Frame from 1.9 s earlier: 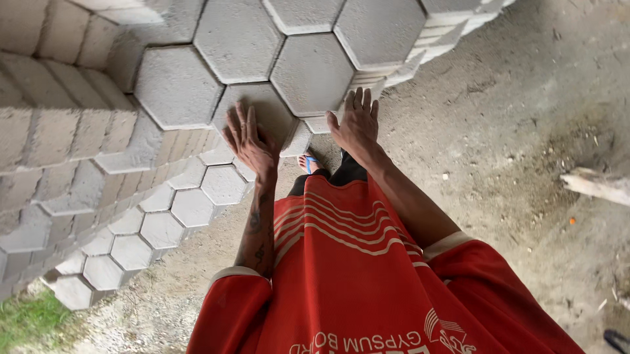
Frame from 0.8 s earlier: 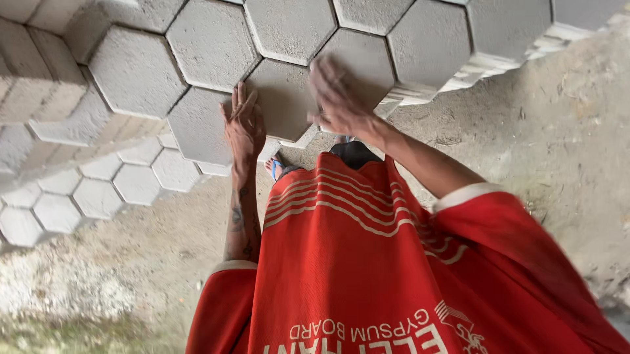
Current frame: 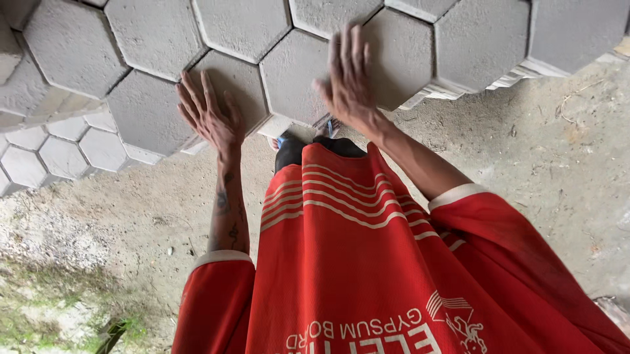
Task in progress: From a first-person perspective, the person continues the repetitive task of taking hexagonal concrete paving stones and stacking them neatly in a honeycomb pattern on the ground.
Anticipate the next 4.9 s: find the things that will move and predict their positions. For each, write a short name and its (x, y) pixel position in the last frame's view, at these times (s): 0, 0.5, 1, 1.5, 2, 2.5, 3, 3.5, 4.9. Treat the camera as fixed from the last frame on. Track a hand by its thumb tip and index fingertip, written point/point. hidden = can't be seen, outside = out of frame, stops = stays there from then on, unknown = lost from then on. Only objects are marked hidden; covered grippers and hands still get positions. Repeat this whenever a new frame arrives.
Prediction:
left hand: (227, 91)/(201, 72) (226, 94)/(201, 73) (334, 105)/(331, 77) (353, 134)/(339, 107) (366, 98)/(362, 72) (366, 98)/(364, 75) (303, 117)/(271, 107) (214, 108)/(187, 93) (188, 119)/(165, 102)
right hand: (315, 80)/(336, 35) (334, 99)/(343, 48) (347, 153)/(348, 126) (396, 111)/(417, 78) (439, 97)/(430, 69) (437, 74)/(446, 32) (360, 47)/outside (259, 66)/(255, 18) (206, 77)/(197, 39)

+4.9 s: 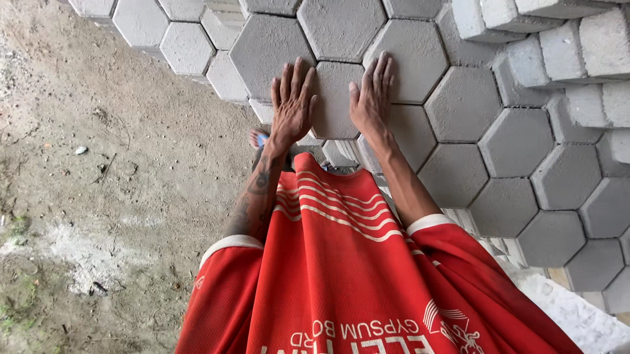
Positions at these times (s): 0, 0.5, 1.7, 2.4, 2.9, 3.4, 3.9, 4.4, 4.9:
left hand: (314, 96)/(311, 70) (228, 58)/(222, 8) (220, 35)/(217, 54) outside unknown
right hand: (352, 83)/(375, 58) (259, 36)/(279, 4) (243, 73)/(272, 55) outside unknown

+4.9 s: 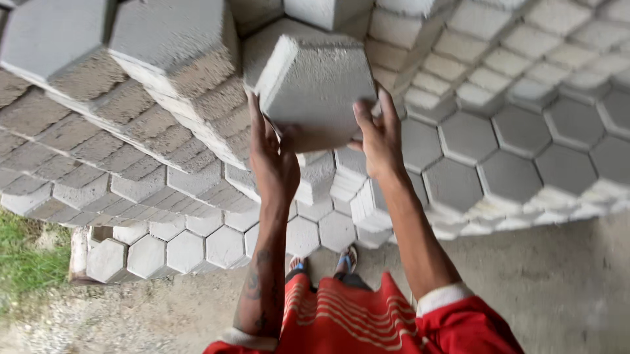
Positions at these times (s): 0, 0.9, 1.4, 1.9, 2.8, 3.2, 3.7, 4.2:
gray hexagonal concrete paver: (315, 94) (330, 268) (335, 224) (337, 218) stops
gray hexagonal concrete paver: (264, 47) (264, 47) (264, 47) (264, 47) (264, 47) (264, 47) (249, 63) (255, 82)
left hand: (293, 132)/(249, 93) (316, 270)/(309, 258) (322, 224)/(316, 214) (319, 223)/(321, 216) (306, 238)/(309, 235) (263, 147)/(257, 125) (255, 120)/(243, 105) (255, 118)/(238, 104)
right hand: (358, 100)/(378, 82) (345, 267)/(353, 271) (348, 226)/(356, 229) (349, 232)/(353, 232) (351, 250)/(345, 249) (340, 118)/(345, 117) (308, 66)/(321, 61) (332, 117)/(361, 105)

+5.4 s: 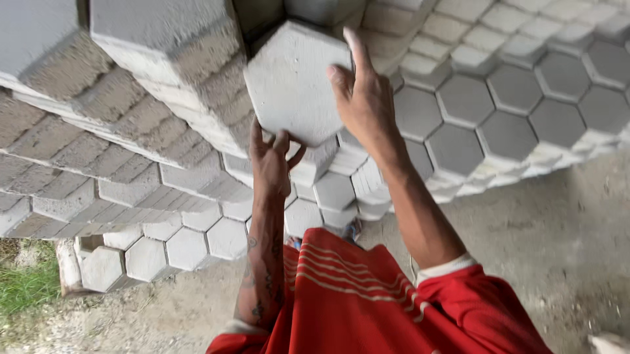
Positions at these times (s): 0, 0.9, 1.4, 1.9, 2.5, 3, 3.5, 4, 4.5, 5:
gray hexagonal concrete paver: (297, 85) (335, 225) (337, 202) (337, 194) (337, 189) stops
gray hexagonal concrete paver: hidden hidden hidden hidden hidden (294, 67) (297, 60) (307, 90) (309, 95) (316, 141)
left hand: (284, 134)/(267, 110) (324, 217)/(313, 209) (331, 190)/(323, 186) (324, 195)/(327, 197) (324, 213)/(322, 215) (310, 190)/(312, 191) (296, 126)/(268, 106) (285, 123)/(256, 109) (282, 131)/(256, 122) (290, 154)/(276, 133)
right hand: (334, 70)/(345, 31) (357, 217)/(365, 213) (353, 198)/(361, 197) (359, 195)/(353, 201) (353, 202)/(355, 206) (350, 189)/(347, 189) (324, 56)/(325, 59) (352, 111)/(349, 123) (325, 71)/(331, 88) (347, 141)/(356, 123)

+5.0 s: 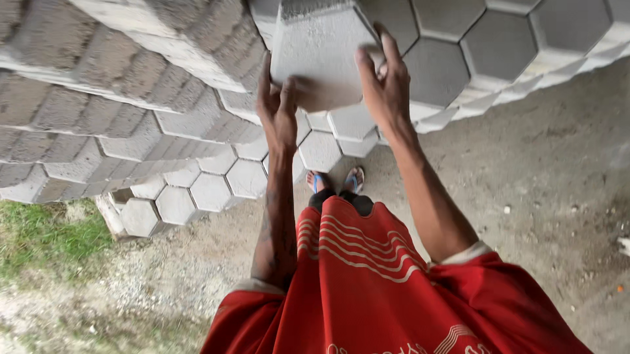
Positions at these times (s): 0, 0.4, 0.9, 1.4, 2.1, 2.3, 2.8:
gray hexagonal concrete paver: (321, 57) (348, 156) (355, 126) (354, 118) (355, 109) stops
left hand: (289, 79)/(268, 53) (329, 152)/(320, 142) (340, 116)/(335, 113) (338, 123)/(340, 126) (333, 117)/(332, 123) (326, 139)/(327, 141) (288, 81)/(303, 83)
right hand: (362, 51)/(373, 22) (371, 150)/(379, 147) (373, 121)/(381, 123) (372, 124)/(371, 134) (375, 120)/(371, 128) (372, 127)/(374, 129) (347, 15)/(348, 26)

